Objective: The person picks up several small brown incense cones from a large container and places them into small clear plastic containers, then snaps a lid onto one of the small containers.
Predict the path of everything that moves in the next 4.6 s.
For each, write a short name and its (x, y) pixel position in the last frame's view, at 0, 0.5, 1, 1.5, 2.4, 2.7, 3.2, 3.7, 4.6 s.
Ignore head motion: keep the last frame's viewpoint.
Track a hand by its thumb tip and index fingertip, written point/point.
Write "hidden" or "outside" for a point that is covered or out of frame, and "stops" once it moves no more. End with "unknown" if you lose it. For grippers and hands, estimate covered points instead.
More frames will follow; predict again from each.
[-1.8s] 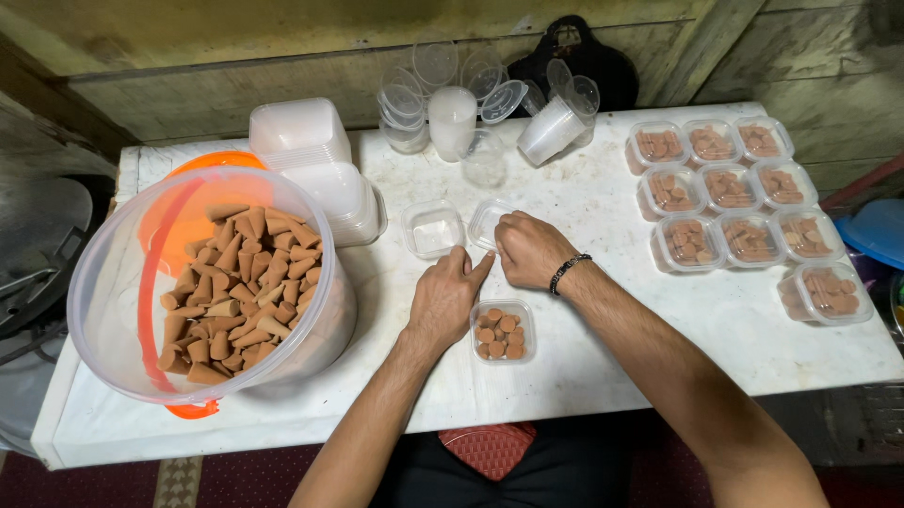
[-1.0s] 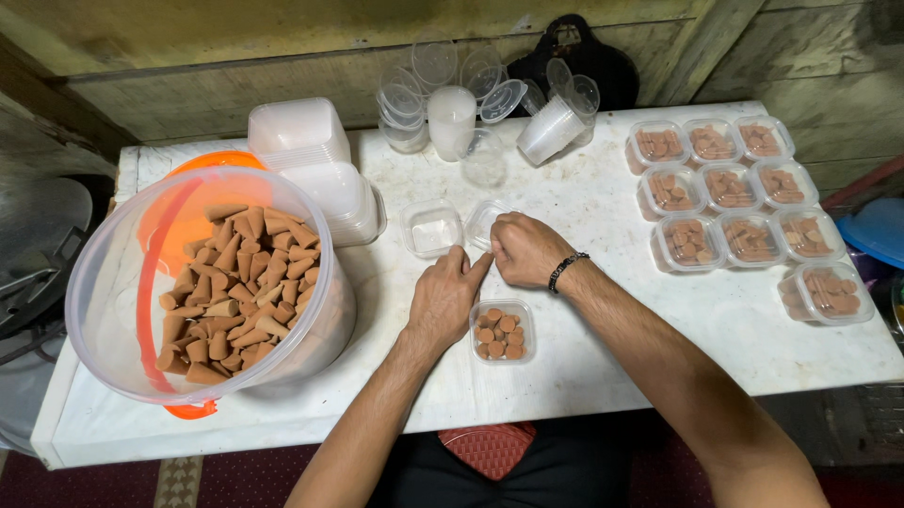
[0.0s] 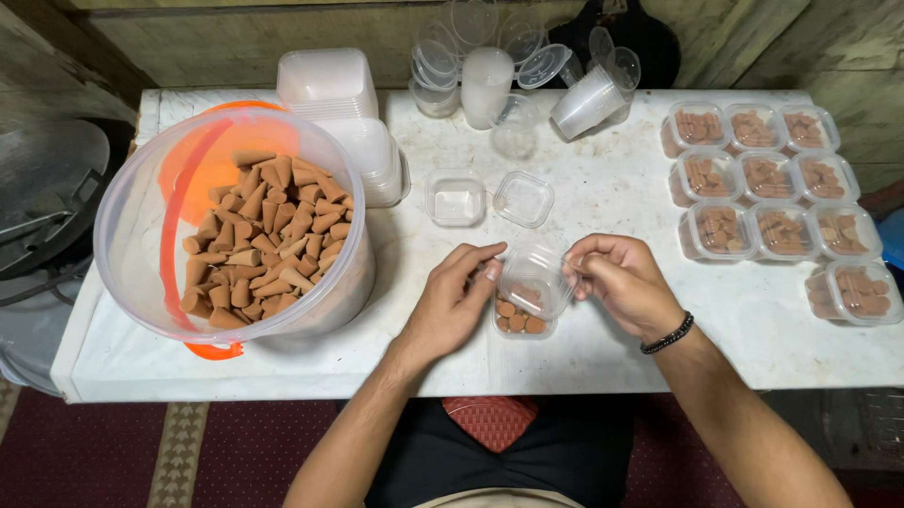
clear square plastic lid: (535, 279) (533, 307) (533, 312) (532, 318) (523, 309) stops
left hand: (493, 267)/(506, 245) (493, 295)/(500, 279) (499, 304)/(504, 290) (499, 310)/(503, 290) (491, 289)/(500, 282) (493, 288)/(501, 285) (491, 287)/(498, 288) (497, 277)/(505, 281) (503, 275)/(504, 286)
right hand: (577, 262)/(566, 261) (553, 276)/(542, 272) (555, 278)/(546, 277) (550, 282)/(541, 287) (513, 271)/(500, 277) (513, 277)/(504, 280) (512, 278)/(506, 281) (524, 273)/(520, 278) (532, 273)/(520, 274)

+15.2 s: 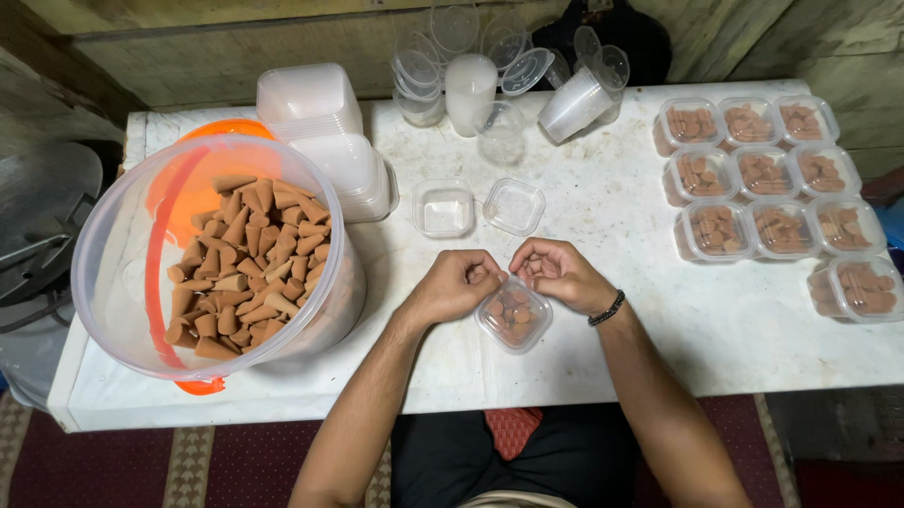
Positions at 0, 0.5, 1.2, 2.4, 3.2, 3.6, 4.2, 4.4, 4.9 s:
clear square plastic lid: (514, 315) (513, 312) (748, 323) (793, 292) (795, 291) stops
small clear container filled with incense cones: (514, 317) (512, 315) (741, 324) (785, 294) (787, 294) (786, 292) (794, 289) stops
left hand: (498, 284)/(501, 286) (496, 343)/(473, 316) (729, 348)/(712, 314) (776, 315)/(754, 286) (775, 317)/(756, 288) (783, 319)/(757, 289) (600, 291)/(594, 274) (482, 269)/(478, 251) (437, 241)/(438, 234)
right hand: (530, 286)/(512, 273) (546, 331)/(540, 303) (765, 360)/(799, 339) (831, 329)/(863, 327) (819, 325)/(871, 326) (825, 327)/(861, 333) (709, 319)/(725, 320) (571, 299)/(580, 298) (465, 240)/(457, 226)

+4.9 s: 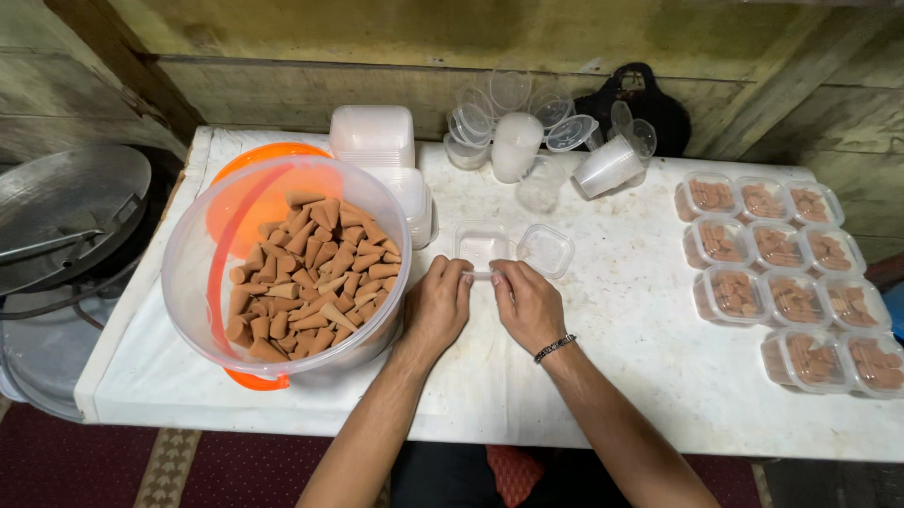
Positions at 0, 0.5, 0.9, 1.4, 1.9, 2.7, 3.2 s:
empty small clear square container: (482, 253) (515, 326) (534, 359) (520, 359) stops
left hand: (469, 277)/(470, 270) (502, 351)/(501, 355) (527, 397)/(517, 343) (340, 352)/(320, 308) (223, 237)/(217, 202) (210, 238)/(222, 200) (216, 237)/(229, 206)
right hand: (496, 278)/(490, 265) (534, 351)/(527, 356) (548, 402)/(556, 362) (428, 328)/(425, 304) (321, 296)/(330, 281) (351, 297)/(353, 286) (349, 309)/(352, 293)

